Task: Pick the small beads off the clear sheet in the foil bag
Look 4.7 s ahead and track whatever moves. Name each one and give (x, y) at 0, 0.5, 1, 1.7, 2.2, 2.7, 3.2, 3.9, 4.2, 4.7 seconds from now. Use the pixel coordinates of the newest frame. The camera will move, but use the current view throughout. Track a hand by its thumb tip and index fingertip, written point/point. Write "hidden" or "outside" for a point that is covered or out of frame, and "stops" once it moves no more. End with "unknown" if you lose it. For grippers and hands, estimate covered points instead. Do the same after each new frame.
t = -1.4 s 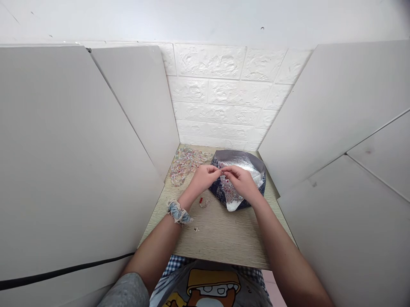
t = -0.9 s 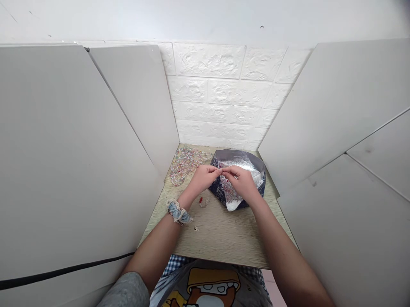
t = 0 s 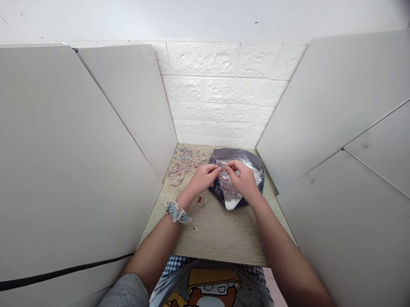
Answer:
left hand: (222, 170)/(224, 172) (222, 168)/(222, 174) (219, 168)/(221, 175) (220, 169)/(216, 180) (219, 171)/(217, 179) (219, 168)/(221, 174) (221, 169)/(224, 170) (221, 168)/(221, 172) stops
right hand: (228, 168)/(226, 171) (230, 169)/(225, 172) (223, 179)/(222, 181) (226, 176)/(222, 178) (222, 176)/(221, 179) (222, 168)/(222, 169) (225, 166)/(223, 166) (225, 167)/(226, 166) (224, 168)/(225, 166) (222, 169)/(223, 168)

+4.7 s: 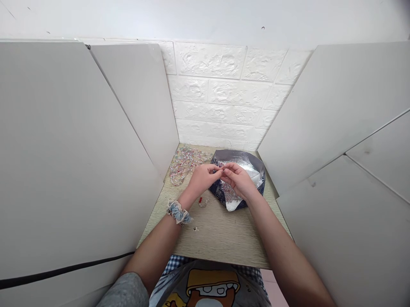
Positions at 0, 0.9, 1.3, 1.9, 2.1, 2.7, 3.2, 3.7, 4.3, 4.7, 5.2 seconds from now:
right hand: (225, 170)/(225, 169) (227, 168)/(227, 167) (226, 168)/(227, 166) (227, 169)/(228, 167) (226, 169)/(228, 167) (226, 169)/(228, 166) (226, 169)/(227, 167) (224, 170)/(225, 169) (223, 170)/(225, 174) (226, 168)/(226, 173) (225, 186)/(226, 185)

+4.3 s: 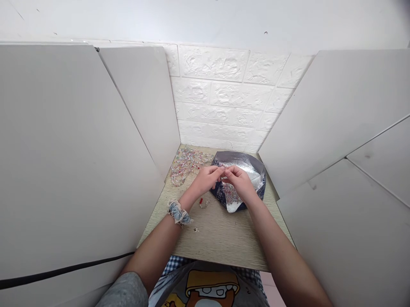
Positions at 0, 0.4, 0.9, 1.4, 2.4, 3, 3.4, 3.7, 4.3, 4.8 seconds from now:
left hand: (224, 168)/(222, 180) (229, 173)/(225, 180) (227, 170)/(223, 178) (227, 171)/(223, 178) (226, 172)/(226, 178) (227, 173)/(226, 178) (229, 175)/(228, 180) (228, 174)/(226, 180) (227, 173)/(228, 178) (226, 171)/(229, 175)
right hand: (224, 171)/(226, 175) (227, 169)/(227, 174) (226, 187)/(227, 186) (228, 177)/(228, 177) (226, 191)/(216, 187) (230, 192)/(227, 194) (227, 178)/(225, 181) (227, 173)/(225, 173) (229, 170)/(227, 171) (229, 171)/(228, 170)

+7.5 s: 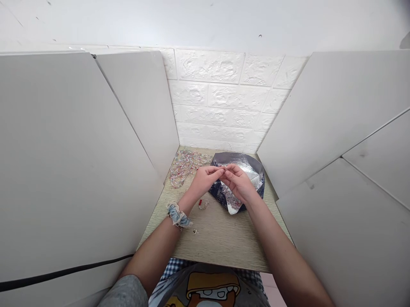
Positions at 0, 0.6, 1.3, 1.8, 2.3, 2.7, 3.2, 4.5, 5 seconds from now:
thin thread with small beads: (224, 169) (223, 170) (223, 171) (222, 170) (222, 171) (221, 171) (216, 168) hidden (229, 177)
left hand: (225, 171)/(228, 172) (225, 171)/(227, 178) (226, 170)/(227, 178) (222, 168)/(222, 178) (224, 171)/(223, 179) (222, 171)/(223, 178) (214, 170)/(217, 170) unknown
right hand: (226, 172)/(228, 170) (224, 174)/(225, 172) (224, 171)/(223, 174) (225, 171)/(224, 171) (226, 171)/(222, 173) (222, 177)/(220, 180) (221, 176)/(219, 179) unknown

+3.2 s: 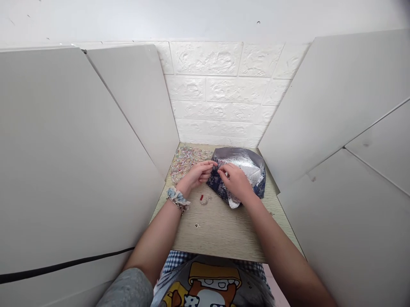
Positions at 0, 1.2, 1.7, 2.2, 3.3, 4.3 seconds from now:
thin thread with small beads: (216, 164) hidden (228, 172) (219, 161) (221, 164) (224, 165)

